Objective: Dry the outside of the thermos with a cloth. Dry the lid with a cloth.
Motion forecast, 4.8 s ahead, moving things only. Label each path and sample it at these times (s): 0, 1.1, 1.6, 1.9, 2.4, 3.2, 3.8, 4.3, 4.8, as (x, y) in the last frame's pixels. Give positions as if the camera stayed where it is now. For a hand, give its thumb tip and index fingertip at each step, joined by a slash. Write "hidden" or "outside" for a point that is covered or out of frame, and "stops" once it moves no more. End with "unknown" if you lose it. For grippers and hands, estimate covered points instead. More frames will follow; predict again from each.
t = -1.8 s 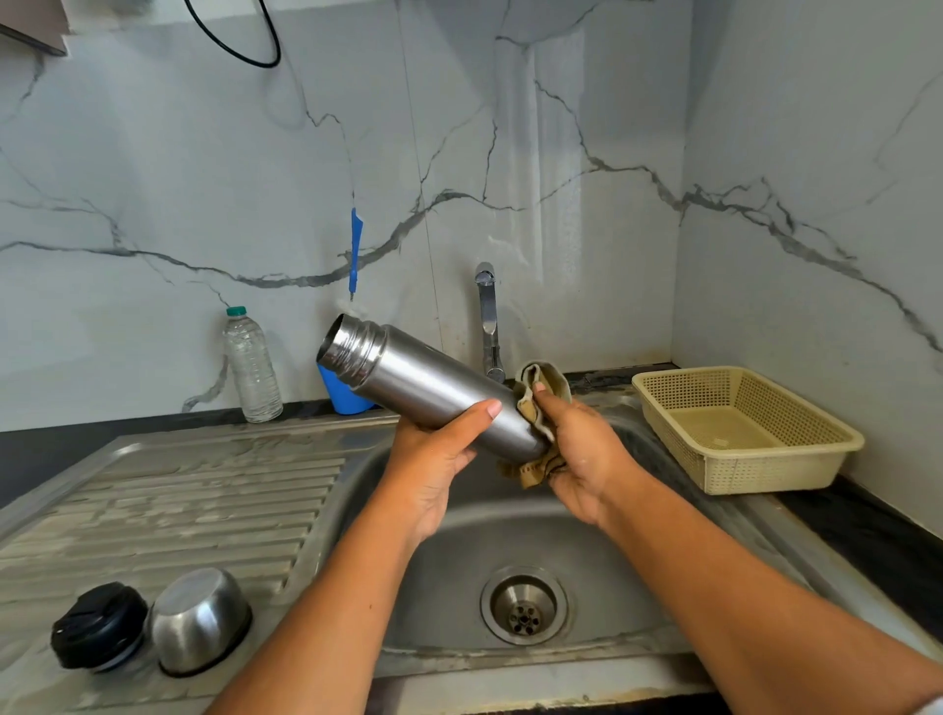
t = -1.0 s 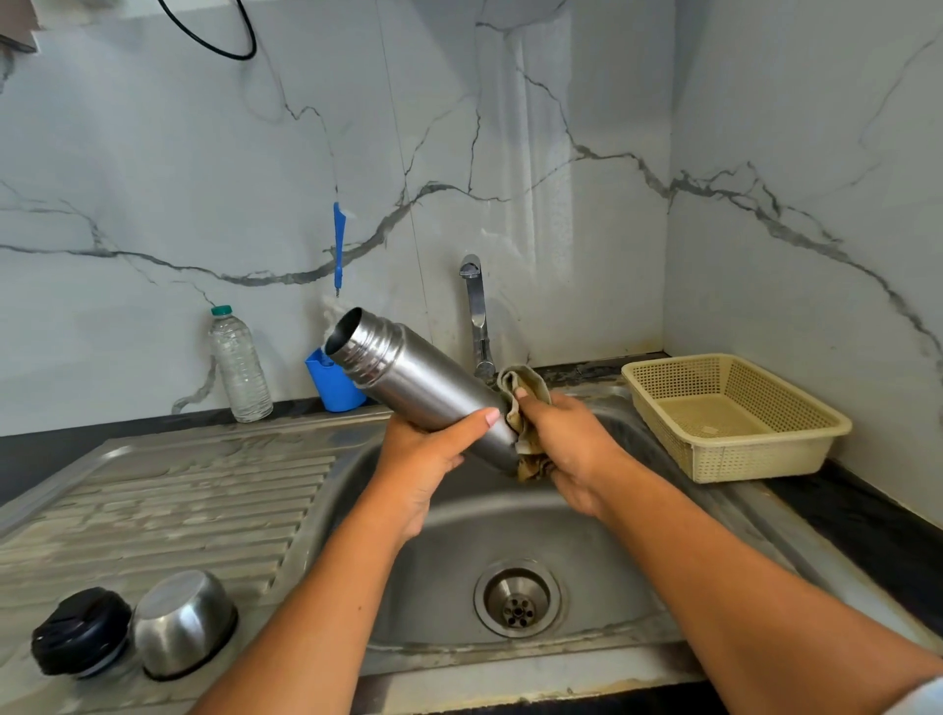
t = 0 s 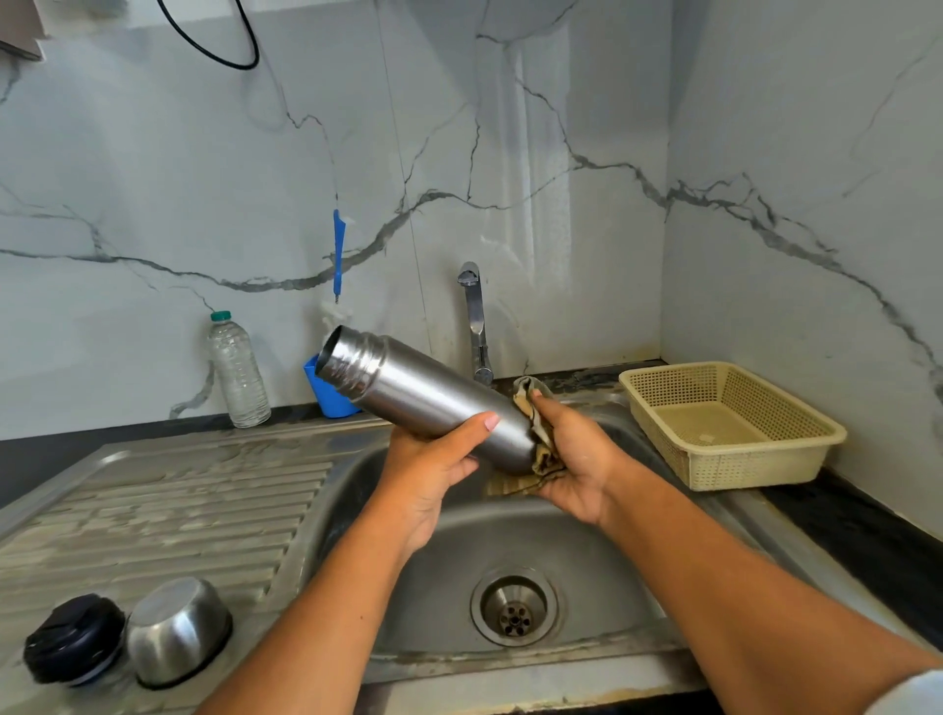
stainless steel thermos: (427, 397) (228, 382) outside outside outside outside stops
tan cloth: (536, 439) (349, 435) (57, 522) (73, 527) (107, 532) (178, 515) (325, 463) (476, 419) (438, 447)
black thermos stopper lid: (75, 640) (75, 640) (75, 640) (75, 640) (75, 640) (90, 635) (202, 446) (398, 402) (405, 435)
left hand: (500, 428)/(465, 397) (285, 419)/(212, 373) outside outside outside (87, 704)/(120, 577) (237, 477)/(200, 412) (405, 411)/(396, 398) (433, 448)/(424, 397)
right hand: (531, 389)/(495, 413) (348, 418)/(333, 420) (61, 549)/(68, 538) (88, 551)/(96, 557) (125, 551)/(131, 562) (186, 535)/(188, 544) (330, 425)/(320, 432) (489, 391)/(462, 389) (425, 412)/(420, 392)

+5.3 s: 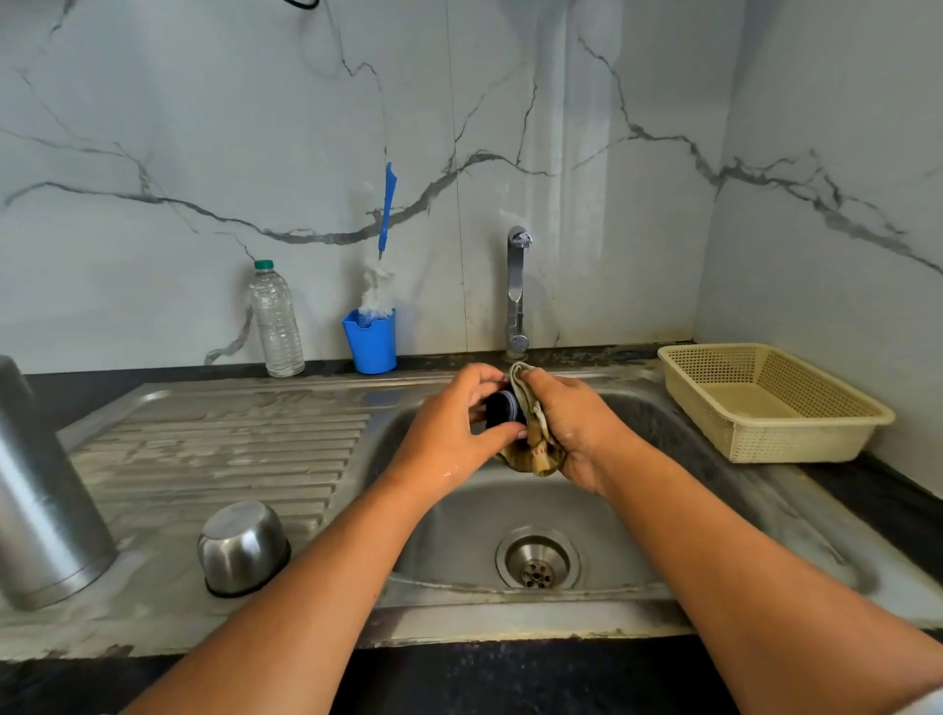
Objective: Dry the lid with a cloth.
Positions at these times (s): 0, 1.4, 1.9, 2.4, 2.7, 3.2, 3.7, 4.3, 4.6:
tan cloth: (533, 423) (493, 399) (531, 442) (552, 446) (532, 434) (506, 429) (509, 422) (515, 430) (504, 397)
black thermos stopper lid: (501, 410) (460, 401) (497, 422) (517, 424) (499, 409) (473, 414) (460, 388) (491, 415) (490, 424)
left hand: (521, 431)/(506, 377) (450, 361)/(487, 404) (514, 417)/(510, 421) (535, 429)/(520, 422) (503, 389)/(503, 409) (466, 368)/(486, 415) (450, 373)/(471, 419) (475, 377)/(491, 426) (472, 390)/(483, 433)
right hand: (522, 373)/(500, 393) (470, 397)/(467, 344) (507, 384)/(499, 416) (523, 394)/(514, 428) (501, 362)/(493, 409) (472, 398)/(480, 383) (485, 401)/(474, 359) (493, 374)/(480, 394) (485, 395)/(471, 368)

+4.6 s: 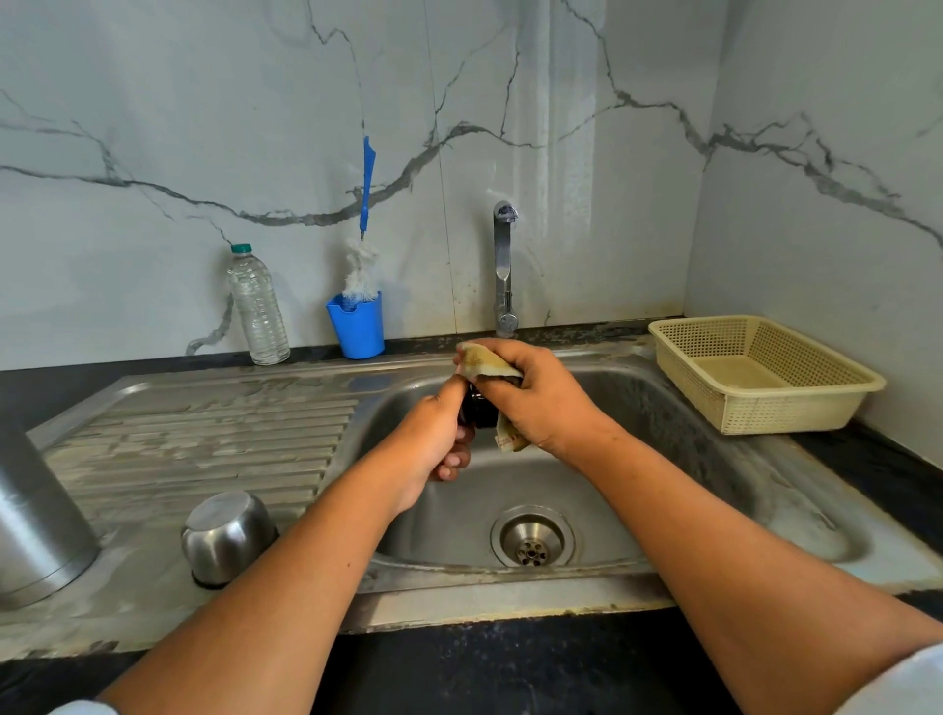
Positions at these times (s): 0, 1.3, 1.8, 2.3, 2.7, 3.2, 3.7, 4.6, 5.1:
tan cloth: (492, 376) (517, 398) (485, 393) (478, 423) (480, 438) (479, 434) (486, 418) (468, 407) (490, 412)
black thermos stopper lid: (479, 404) (454, 375) (446, 381) (452, 378) (457, 376) (464, 373) hidden hidden hidden
left hand: (460, 371)/(473, 413) (452, 355)/(449, 364) (447, 354)/(458, 366) (462, 350)/(467, 377) (461, 349)/(482, 381) (462, 345)/(485, 369) (460, 340)/(474, 398) (440, 340)/(479, 374) (471, 349)/(482, 365)
right hand: (472, 374)/(458, 348) (519, 350)/(498, 360) (510, 346)/(460, 361) (461, 398)/(473, 366) (447, 412)/(474, 370) (470, 384)/(475, 384) (467, 370)/(464, 384) (466, 353)/(459, 358) (488, 350)/(470, 382)

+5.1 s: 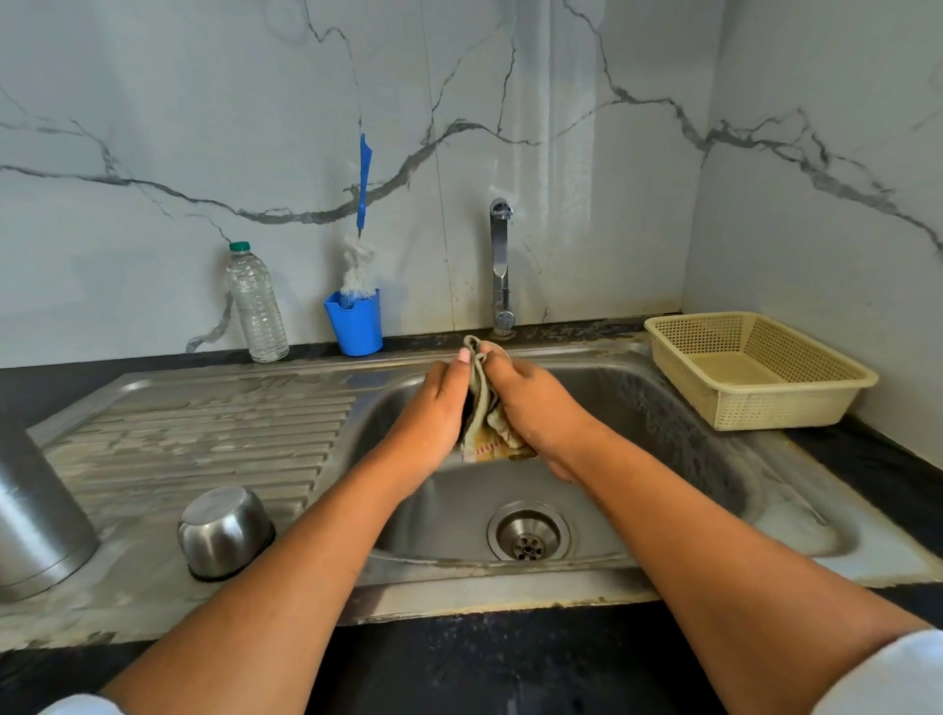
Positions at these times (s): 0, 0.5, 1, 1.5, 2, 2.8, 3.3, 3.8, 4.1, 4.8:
tan cloth: (485, 408) (468, 407) (494, 387) (495, 389) (509, 396) (507, 406) (536, 429) (530, 381) (456, 386) (515, 414)
black thermos stopper lid: hidden (427, 376) (439, 367) (460, 370) (477, 374) (480, 391) (502, 400) (459, 377) (425, 379) (491, 379)
left hand: (465, 345)/(478, 362) (415, 348)/(435, 397) (417, 337)/(455, 383) (472, 386)/(467, 351) (481, 386)/(479, 346) (482, 370)/(482, 376) (501, 425)/(514, 373) (475, 398)/(453, 347) (454, 399)/(438, 356) (490, 401)/(495, 344)
right hand: (482, 346)/(465, 379) (460, 383)/(445, 324) (495, 349)/(518, 337) (511, 336)/(474, 354) (496, 347)/(480, 355) (495, 353)/(482, 366) (512, 384)/(498, 406) (532, 328)/(551, 329) (462, 363)/(449, 341) (516, 340)/(475, 375)

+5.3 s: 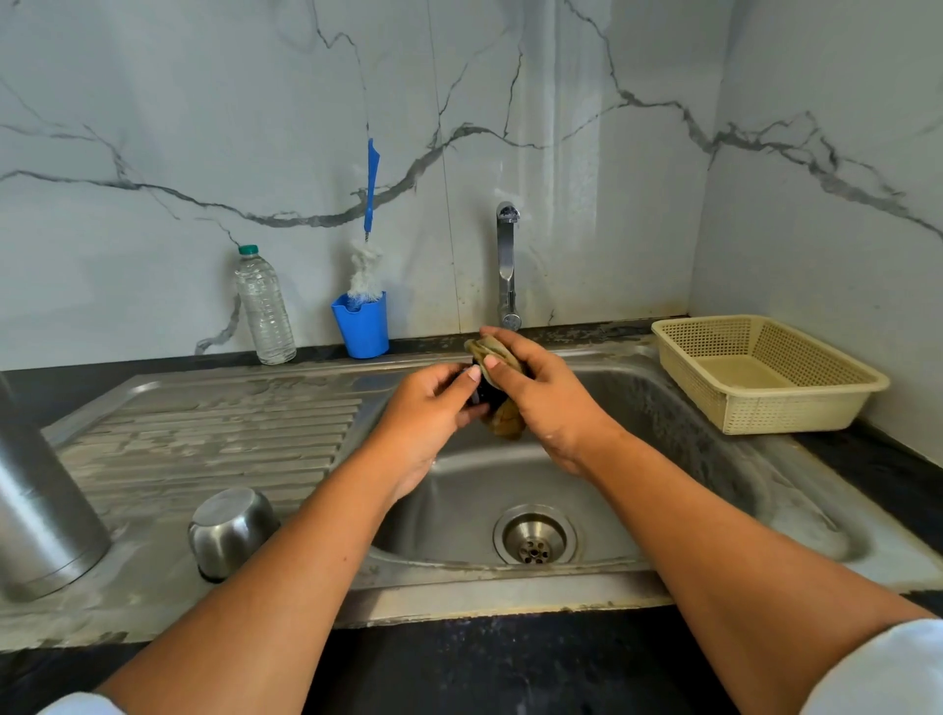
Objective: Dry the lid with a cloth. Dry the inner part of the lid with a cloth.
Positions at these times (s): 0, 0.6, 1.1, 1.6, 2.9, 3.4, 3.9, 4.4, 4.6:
tan cloth: (500, 383) (549, 450) (545, 447) (541, 437) (525, 381) (511, 419) (384, 408) (263, 474) (268, 477)
black thermos stopper lid: (485, 391) (521, 414) (512, 419) (514, 402) (452, 377) (450, 404) (254, 404) (125, 530) (131, 533)
left hand: (475, 374)/(490, 369) (522, 436)/(525, 379) (521, 438)/(518, 386) (516, 416)/(514, 370) (479, 393)/(447, 361) (471, 400)/(445, 381) (298, 401)/(268, 373) (170, 528)/(139, 485) (171, 533)/(145, 493)
right hand: (486, 356)/(478, 330) (537, 379)/(509, 418) (516, 371)/(519, 395) (525, 366)/(502, 396) (515, 327)/(515, 340) (503, 354)/(499, 374) (375, 396)/(375, 371) (282, 475)/(242, 446) (290, 474)/(255, 452)

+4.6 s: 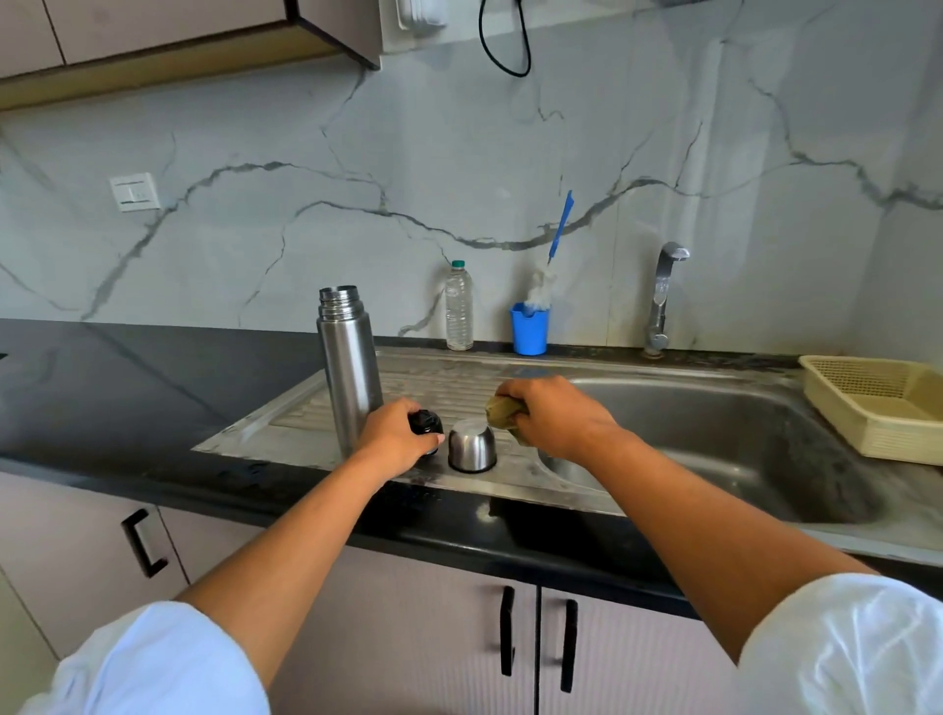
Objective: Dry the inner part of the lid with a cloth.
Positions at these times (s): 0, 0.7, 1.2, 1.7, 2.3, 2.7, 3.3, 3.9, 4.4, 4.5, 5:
tan cloth: (505, 411) (521, 414) (590, 402) (677, 381) (691, 399) (673, 387) (650, 394) (680, 413) (663, 381) (653, 376) (680, 365)
steel thermos cup lid: (471, 445) (471, 445) (534, 395) (640, 360) (662, 384) (639, 381) (629, 376) (670, 374) (638, 362) (634, 371) (666, 381)
left hand: (439, 436)/(420, 411) (479, 460)/(461, 393) (548, 415)/(535, 378) (650, 367)/(634, 353) (648, 366)/(652, 374) (632, 376)/(633, 369) (637, 382)/(648, 369) (652, 388)/(671, 373) (652, 374)/(665, 382) (645, 361)/(660, 364) (661, 380)/(675, 373)
right hand: (521, 411)/(497, 395) (535, 415)/(516, 395) (592, 385)/(584, 370) (672, 354)/(651, 359) (662, 380)/(657, 374) (669, 370)/(658, 353) (644, 363)/(633, 351) (677, 387)/(651, 386) (661, 370)/(653, 348) (647, 373)/(652, 338) (681, 347)/(658, 340)

